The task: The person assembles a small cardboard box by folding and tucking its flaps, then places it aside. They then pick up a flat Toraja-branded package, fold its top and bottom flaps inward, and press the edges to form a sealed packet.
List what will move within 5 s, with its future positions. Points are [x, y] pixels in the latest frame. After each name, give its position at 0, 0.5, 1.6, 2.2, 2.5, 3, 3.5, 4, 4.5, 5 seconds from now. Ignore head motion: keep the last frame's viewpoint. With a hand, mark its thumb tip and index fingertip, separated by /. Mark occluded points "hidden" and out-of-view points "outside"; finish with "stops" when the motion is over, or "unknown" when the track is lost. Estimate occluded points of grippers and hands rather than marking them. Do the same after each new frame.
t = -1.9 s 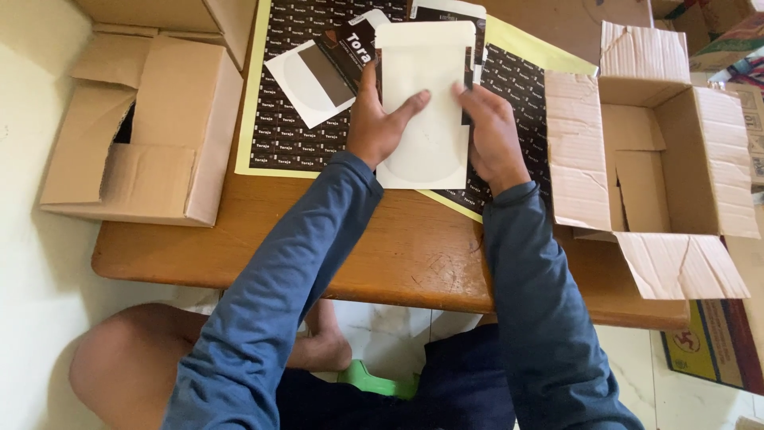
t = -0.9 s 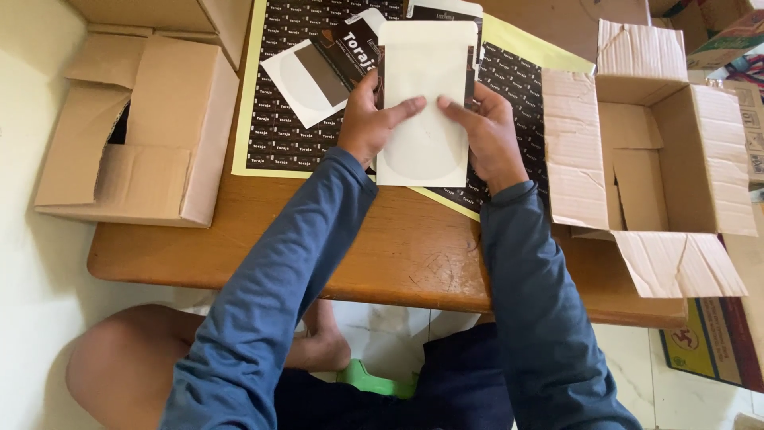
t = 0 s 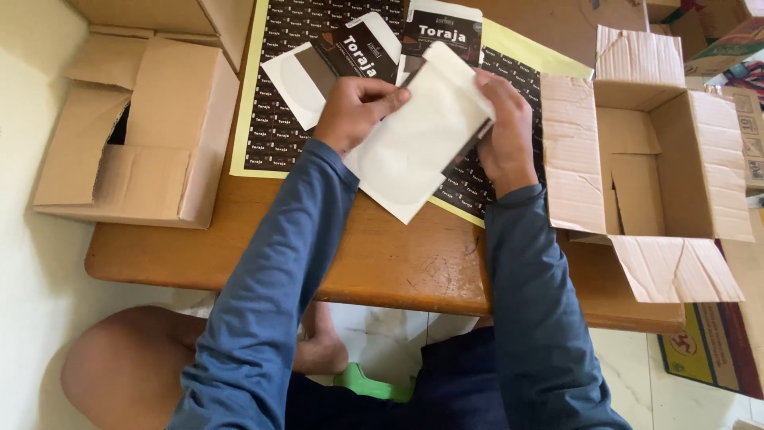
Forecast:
white pouch with dark Toraja label: [418, 131] [395, 168] [399, 174] [400, 173] [401, 171] [402, 167] [404, 166] [405, 159] [405, 154] [402, 149]
left hand: [406, 96]/[401, 97] [403, 116]/[401, 119] [415, 118]/[410, 125] [416, 115]/[412, 120] [415, 112]/[409, 119] [415, 116]/[409, 121] [417, 112]/[406, 122] [411, 103]/[399, 110] [409, 98]/[395, 109] [405, 95]/[389, 105]
right hand: [487, 84]/[471, 74] [443, 118]/[439, 114] [436, 121]/[435, 118] [435, 121]/[434, 115] [436, 117]/[433, 112] [438, 117]/[438, 113] [439, 114]/[439, 110] [442, 112]/[442, 109] [446, 110]/[447, 102] [449, 109]/[449, 100]

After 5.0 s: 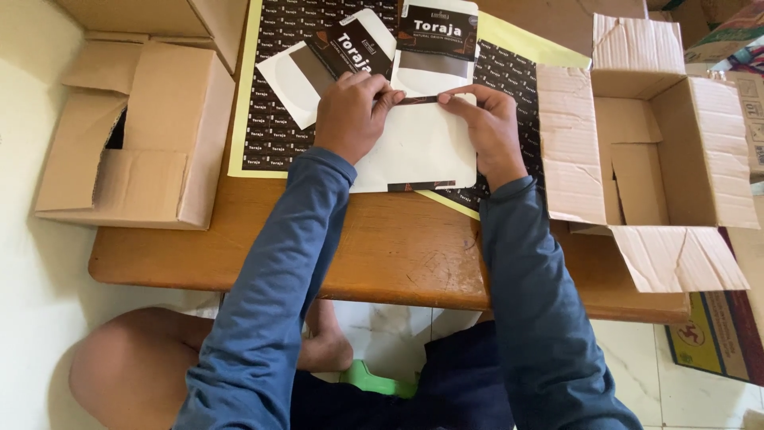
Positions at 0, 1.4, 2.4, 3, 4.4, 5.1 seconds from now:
white pouch with dark Toraja label: [399, 145] [403, 139] [400, 147] [391, 131] [412, 126] [419, 131]
left hand: [401, 91]/[385, 101] [389, 81]/[381, 94] [402, 90]/[391, 100] [386, 76]/[380, 85] [378, 68]/[381, 67] [384, 61]/[389, 73]
right hand: [445, 103]/[445, 95] [456, 94]/[454, 91] [449, 95]/[443, 94] [451, 97]/[447, 106] [466, 83]/[460, 91] [473, 79]/[465, 87]

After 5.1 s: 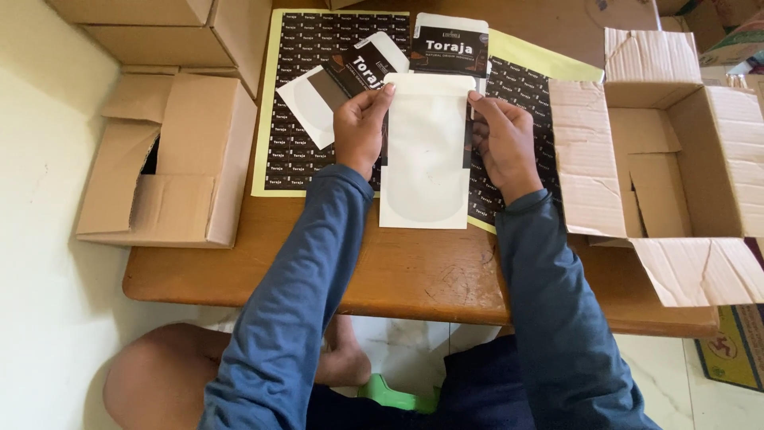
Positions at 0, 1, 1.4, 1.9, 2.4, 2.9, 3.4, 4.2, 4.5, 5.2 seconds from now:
white pouch with dark Toraja label: [426, 149] [428, 158] [429, 164] [426, 171] [421, 165] [423, 153] [422, 151] [417, 127] [412, 114] [422, 87]
left hand: [390, 87]/[395, 97] [412, 99]/[408, 108] [418, 103]/[411, 117] [432, 116]/[419, 119] [423, 112]/[408, 111] [422, 92]/[403, 94] [419, 92]/[404, 96] [400, 87]/[403, 104] [390, 78]/[391, 106] [417, 94]/[411, 104]
right hand: [475, 99]/[469, 106] [465, 102]/[462, 109] [462, 101]/[458, 110] [457, 99]/[451, 119] [455, 107]/[454, 122] [457, 106]/[454, 115] [460, 108]/[455, 116] [460, 109]/[455, 114] [454, 118]/[447, 120] [466, 107]/[460, 111]

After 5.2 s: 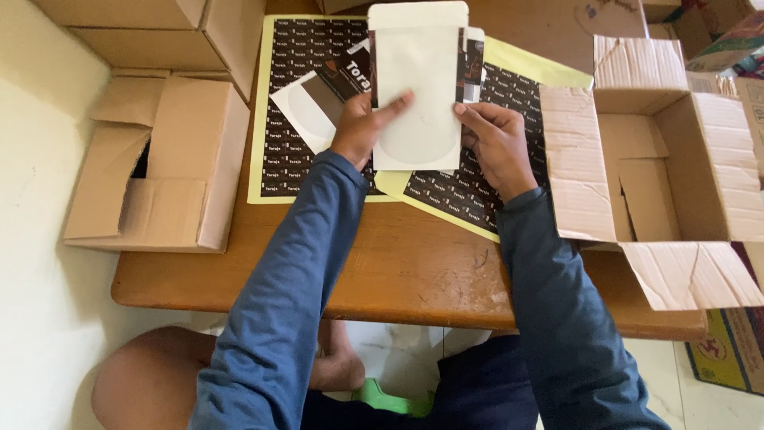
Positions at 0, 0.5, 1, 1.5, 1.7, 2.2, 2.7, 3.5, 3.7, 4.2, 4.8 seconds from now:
white pouch with dark Toraja label: [417, 87] [430, 77] [430, 67] [430, 59] [430, 54] [437, 49] [443, 59] [436, 69] [433, 69] [428, 83] [426, 97]
left hand: [412, 94]/[405, 105] [425, 123]/[413, 115] [408, 101]/[404, 120] [410, 105]/[408, 114] [396, 87]/[408, 96] [411, 104]/[412, 103] [397, 87]/[409, 89] [420, 111]/[411, 116] [410, 99]/[393, 119] [411, 99]/[396, 126] [418, 117]/[411, 111]
right hand: [461, 108]/[455, 111] [454, 123]/[456, 120] [438, 125]/[444, 117] [442, 123]/[445, 107] [450, 116]/[445, 105] [454, 115]/[450, 100] [456, 116]/[459, 84] [453, 113]/[452, 93] [467, 97]/[453, 91] [457, 104]/[450, 96] [449, 113]/[448, 103]

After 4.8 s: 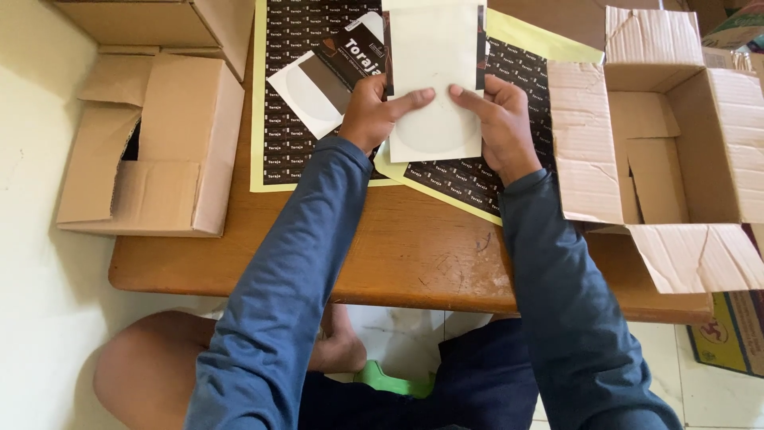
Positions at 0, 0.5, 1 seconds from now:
white pouch with dark Toraja label: [434, 76] [438, 91] [438, 101]
left hand: [425, 97]/[419, 91] [430, 112]/[417, 97] [429, 115]/[417, 94]
right hand: [459, 93]/[457, 83] [453, 111]/[459, 99] [454, 116]/[458, 83]

